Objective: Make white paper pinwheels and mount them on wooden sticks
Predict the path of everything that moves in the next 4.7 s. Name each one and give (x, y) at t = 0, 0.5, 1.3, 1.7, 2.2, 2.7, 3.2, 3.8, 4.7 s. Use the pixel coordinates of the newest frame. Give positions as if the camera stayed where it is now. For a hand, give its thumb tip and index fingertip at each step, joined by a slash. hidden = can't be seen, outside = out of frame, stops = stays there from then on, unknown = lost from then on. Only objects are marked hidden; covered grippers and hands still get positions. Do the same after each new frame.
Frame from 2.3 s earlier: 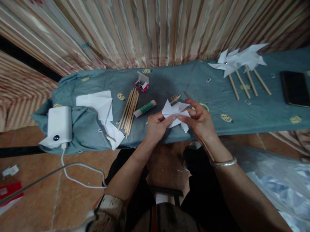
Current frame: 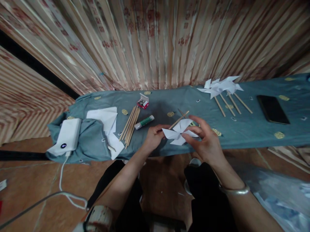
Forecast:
white paper pinwheel: (178, 134) (179, 139) (183, 135) (190, 140) (191, 141) (192, 141) (191, 140) (190, 139) (190, 130)
wooden stick: (176, 122) (168, 128) (181, 134) (182, 137) (184, 139) (182, 139) (181, 139) (181, 139) (177, 137)
left hand: (170, 130)/(172, 130) (170, 132)/(173, 131) (176, 142)/(175, 148) (174, 145)/(174, 153) (175, 147)/(174, 156) (174, 146)/(174, 155) (173, 145)/(172, 156) (171, 146)/(170, 155) (172, 143)/(174, 146)

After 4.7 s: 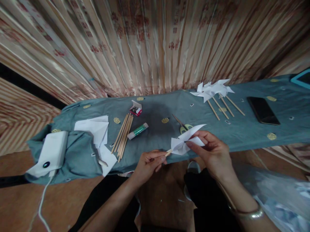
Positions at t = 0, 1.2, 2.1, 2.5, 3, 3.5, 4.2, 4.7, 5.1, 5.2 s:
white paper pinwheel: (186, 141) (180, 137) (175, 138) (172, 138) (170, 138) (167, 139) (161, 150) stops
wooden stick: (173, 149) (166, 147) (164, 150) (161, 152) (158, 163) (164, 169) (157, 186) (159, 186) stops
left hand: (168, 156)/(171, 157) (162, 152)/(167, 155) (168, 152)/(169, 150) (166, 152)/(168, 153) (167, 153)/(167, 156) (171, 157)/(170, 156) (163, 170)/(163, 170) (164, 171)/(162, 172) stops
right hand: (187, 142)/(191, 137) (179, 138)/(180, 129) (174, 139)/(176, 132) (172, 140)/(174, 133) (169, 140)/(171, 135) (167, 140)/(169, 136) (161, 150)/(167, 130) (163, 151)/(162, 133) stops

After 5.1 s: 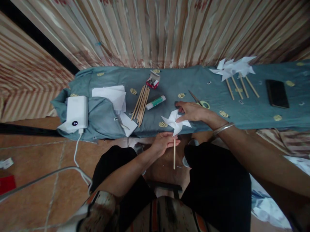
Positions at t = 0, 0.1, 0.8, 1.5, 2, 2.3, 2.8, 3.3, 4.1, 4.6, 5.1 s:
white paper pinwheel: (175, 121) (175, 122) (175, 121) (176, 122) (175, 122) (175, 122) (176, 103) (174, 83) (189, 91) (186, 88) (187, 87)
wooden stick: (174, 146) (174, 146) (176, 145) (176, 145) (176, 145) (176, 147) (176, 133) (177, 112) (182, 116) (180, 111) (181, 111)
left hand: (180, 136)/(177, 136) (179, 136)/(177, 136) (180, 136)/(177, 137) (181, 135)/(177, 137) (181, 135)/(177, 137) (181, 135)/(177, 137) (183, 120)/(178, 123) (183, 102)/(178, 104) (188, 116)/(183, 115) (185, 112)/(180, 112) (186, 111)/(181, 111)
right hand: (176, 122)/(174, 107) (176, 122)/(175, 107) (177, 122)/(175, 107) (176, 122)/(174, 108) (176, 122)/(174, 108) (176, 122)/(174, 108) (197, 95)/(198, 93) (175, 121)/(175, 125) (208, 93)/(208, 92) (195, 98)/(195, 101) (187, 102)/(185, 108)

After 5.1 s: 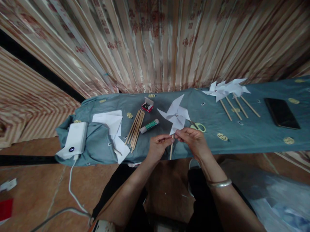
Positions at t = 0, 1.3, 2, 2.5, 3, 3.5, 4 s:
white paper pinwheel: (176, 115) (175, 115) (178, 103) (196, 101) (191, 109) (189, 111) (185, 109)
wooden stick: (173, 138) (172, 138) (180, 132) (189, 126) (181, 132) (178, 132) (178, 132)
left hand: (177, 139)/(173, 137) (176, 139)/(173, 137) (185, 130)/(181, 128) (192, 126)/(191, 124) (183, 133)/(182, 131) (181, 134)/(179, 132) (180, 133)/(179, 131)
right hand: (175, 131)/(177, 136) (185, 123)/(186, 124) (186, 121)/(183, 123) (229, 106)/(224, 102) (215, 108)/(207, 111) (205, 117)/(202, 118) (195, 120)/(191, 121)

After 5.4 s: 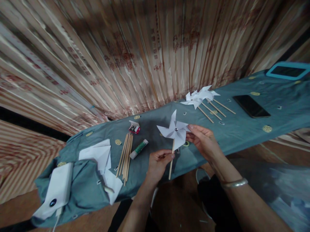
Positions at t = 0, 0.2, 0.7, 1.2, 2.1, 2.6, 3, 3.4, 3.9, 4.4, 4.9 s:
white paper pinwheel: (175, 130) (177, 130) (181, 132) (180, 131) (175, 128) (173, 127) (173, 127) (173, 127) (174, 127) (182, 132) (185, 134)
wooden stick: (172, 155) (173, 156) (176, 161) (176, 158) (174, 154) (174, 153) (174, 152) (175, 152) (175, 153) (178, 162) (179, 165)
left hand: (176, 155)/(174, 153) (177, 156)/(176, 154) (181, 158)/(179, 157) (181, 158)/(178, 156) (178, 154)/(175, 152) (178, 153)/(175, 150) (178, 152)/(174, 150) (178, 153)/(175, 151) (180, 153)/(176, 151) (184, 160)/(181, 158) (186, 162)/(182, 160)
right hand: (188, 127)/(186, 129) (192, 124)/(186, 126) (193, 124)/(186, 123) (190, 126)/(187, 122) (185, 131)/(183, 130) (181, 134)/(181, 130) (182, 133)/(180, 130) (182, 133)/(181, 130) (185, 131)/(183, 130) (199, 120)/(188, 122) (196, 123)/(187, 123)

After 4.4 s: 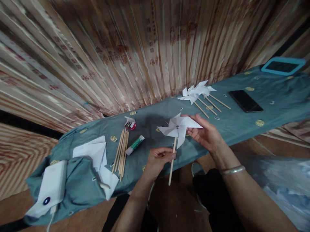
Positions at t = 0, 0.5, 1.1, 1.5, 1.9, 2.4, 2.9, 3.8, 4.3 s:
white paper pinwheel: (177, 127) (180, 129) (180, 129) (179, 129) (176, 127) (172, 126) (167, 124) (155, 119) (153, 117)
wooden stick: (173, 157) (174, 160) (175, 159) (175, 159) (173, 158) (170, 155) (169, 151) (163, 145) (169, 139)
left hand: (179, 154)/(176, 153) (181, 157)/(178, 155) (182, 158)/(179, 156) (181, 157)/(178, 154) (179, 155)/(176, 153) (176, 153)/(173, 151) (173, 150)/(171, 148) (167, 144)/(165, 141) (163, 145)/(162, 141)
right hand: (194, 114)/(184, 117) (191, 117)/(182, 118) (184, 130)/(180, 121) (182, 133)/(178, 121) (185, 126)/(178, 121) (183, 126)/(184, 128) (177, 135)/(178, 135) (164, 154)/(167, 155) (171, 149)/(175, 152)

